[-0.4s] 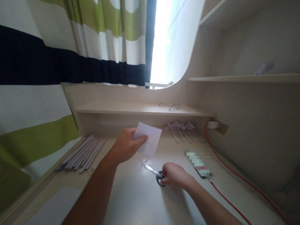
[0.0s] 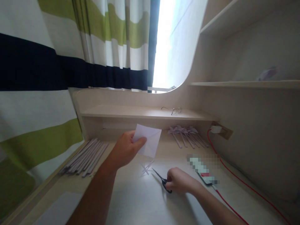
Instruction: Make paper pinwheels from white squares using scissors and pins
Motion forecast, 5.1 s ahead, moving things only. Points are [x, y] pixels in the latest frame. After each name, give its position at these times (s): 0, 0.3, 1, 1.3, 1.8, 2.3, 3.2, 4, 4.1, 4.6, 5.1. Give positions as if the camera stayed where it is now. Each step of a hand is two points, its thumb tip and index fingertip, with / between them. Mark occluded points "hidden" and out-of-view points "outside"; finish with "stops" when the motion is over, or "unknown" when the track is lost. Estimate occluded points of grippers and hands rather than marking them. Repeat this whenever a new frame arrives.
white paper square: [147, 140] [143, 137] [135, 133] [135, 133] [135, 132] [138, 133] stops
black-handled scissors: [162, 179] [167, 182] [164, 151] [165, 152] [167, 160] [167, 153] [162, 165] stops
left hand: [147, 138]/[146, 142] [144, 136]/[142, 139] [137, 129]/[135, 131] [138, 130]/[135, 131] [137, 130]/[132, 124] [140, 132]/[133, 126] [138, 135]/[135, 131] stops
right hand: [170, 188]/[170, 190] [173, 188]/[171, 189] [159, 162]/[162, 159] [160, 164]/[161, 160] [166, 176]/[167, 177] [164, 168]/[167, 166] [163, 182]/[166, 180] [162, 180]/[167, 180] [162, 180]/[167, 179] [161, 180]/[170, 177] [160, 177]/[170, 177]

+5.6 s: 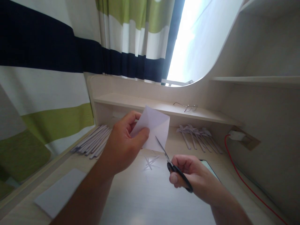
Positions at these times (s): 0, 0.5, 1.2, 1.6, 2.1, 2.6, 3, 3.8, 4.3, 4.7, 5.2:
white paper square: [151, 129] [151, 128] [153, 130] [153, 130] [157, 128] [160, 126] [160, 127] [169, 157] [173, 142] [173, 137] [150, 118]
black-handled scissors: [171, 163] [171, 163] [171, 162] [171, 162] [173, 159] [175, 158] [174, 158] [195, 152] [199, 144] [199, 144] [171, 158]
left hand: [152, 130]/[149, 126] [151, 128]/[148, 126] [152, 130]/[150, 127] [153, 130]/[151, 127] [154, 128]/[151, 126] [156, 127]/[153, 128] [156, 127]/[152, 127] [166, 142]/[163, 141] [173, 140]/[172, 144] [170, 140]/[167, 151] [146, 120]/[145, 130]
right hand: [165, 181]/[175, 180] [165, 178]/[175, 179] [164, 175]/[174, 179] [164, 175]/[173, 177] [165, 171]/[175, 174] [167, 170]/[176, 173] [166, 169]/[176, 172] [176, 156]/[180, 153] [180, 150]/[181, 145] [178, 149]/[182, 151] [165, 172]/[165, 169]

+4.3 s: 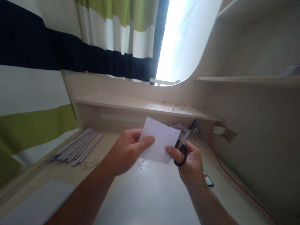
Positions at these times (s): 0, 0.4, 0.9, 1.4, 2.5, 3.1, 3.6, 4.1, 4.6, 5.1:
white paper square: [159, 141] [159, 136] [135, 118] [140, 120] [141, 120] [141, 120] [140, 120] [139, 120] [139, 121] [143, 125]
black-handled scissors: [184, 141] [183, 141] [158, 157] [154, 161] [155, 160] [155, 160] [156, 160] [157, 160] [157, 158] [157, 157]
left hand: [158, 139]/[159, 143] [155, 139]/[153, 151] [130, 120]/[130, 130] [135, 121]/[134, 132] [136, 122]/[135, 133] [135, 122]/[134, 133] [135, 122]/[133, 134] [134, 122]/[133, 134] [136, 123]/[133, 135] [140, 125]/[135, 138]
right hand: [166, 148]/[168, 143] [164, 147]/[169, 148] [152, 171]/[152, 169] [146, 180]/[151, 175] [147, 180]/[152, 175] [146, 179]/[153, 175] [147, 174]/[156, 177] [147, 174]/[157, 176] [148, 171]/[158, 175] [148, 171]/[157, 173]

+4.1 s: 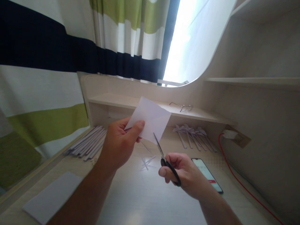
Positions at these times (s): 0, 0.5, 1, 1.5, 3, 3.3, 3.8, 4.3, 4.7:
white paper square: [149, 120] [149, 121] [153, 125] [153, 126] stops
left hand: [144, 122]/[142, 133] [145, 123]/[142, 134] [150, 125]/[145, 138] [151, 125]/[145, 138] [152, 126]/[146, 139] stops
right hand: [155, 173]/[165, 176] [156, 171]/[166, 176] [156, 171]/[165, 174] [156, 171]/[165, 174] [157, 167]/[168, 172] stops

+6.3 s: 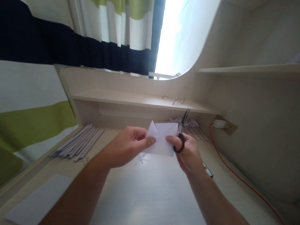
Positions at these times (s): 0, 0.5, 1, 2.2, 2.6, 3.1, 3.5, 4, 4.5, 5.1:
white paper square: [162, 138] [146, 120] [142, 117] [143, 117] [143, 118] [143, 117] [142, 117] [141, 117] [147, 121] [147, 121]
black-handled scissors: [181, 130] [173, 138] [164, 156] [163, 153] [163, 153] [163, 153] [164, 152] [165, 151] [164, 149] [165, 149]
left hand: [158, 140]/[155, 147] [142, 122]/[138, 134] [136, 120]/[133, 133] [137, 121]/[134, 133] [137, 121]/[134, 133] [137, 122]/[134, 134] [137, 121]/[134, 133] [138, 120]/[134, 132] [142, 123]/[138, 134] [143, 123]/[139, 134]
right hand: [166, 137]/[165, 136] [165, 146]/[164, 150] [159, 172]/[162, 169] [156, 170]/[162, 168] [157, 172]/[162, 168] [157, 170]/[164, 168] [156, 167]/[166, 169] [156, 163]/[167, 169] [155, 161]/[164, 166] [155, 160]/[166, 165]

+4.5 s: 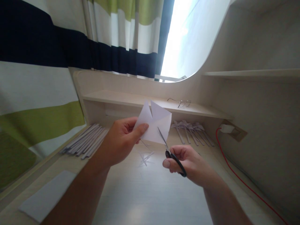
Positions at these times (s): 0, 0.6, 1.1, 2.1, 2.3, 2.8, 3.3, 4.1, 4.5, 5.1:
white paper square: [154, 123] [154, 123] [154, 123] [154, 123] [144, 116] [162, 149] [169, 135] [150, 118] stops
black-handled scissors: [170, 152] [171, 151] [171, 151] [170, 151] [169, 155] [185, 141] [189, 138] [163, 155] stops
left hand: [150, 125]/[145, 136] [150, 125]/[146, 136] [149, 124]/[145, 136] [150, 125]/[146, 136] [141, 119]/[138, 128] [159, 137]/[154, 142] [164, 135]/[159, 147] [143, 121]/[138, 135] stops
right hand: [161, 164]/[170, 169] [161, 162]/[172, 168] [161, 162]/[172, 168] [160, 162]/[170, 168] [166, 168]/[175, 168] [168, 148]/[170, 149] [171, 141]/[170, 139] [155, 172]/[160, 171] [157, 169]/[160, 170] [156, 167]/[164, 170]

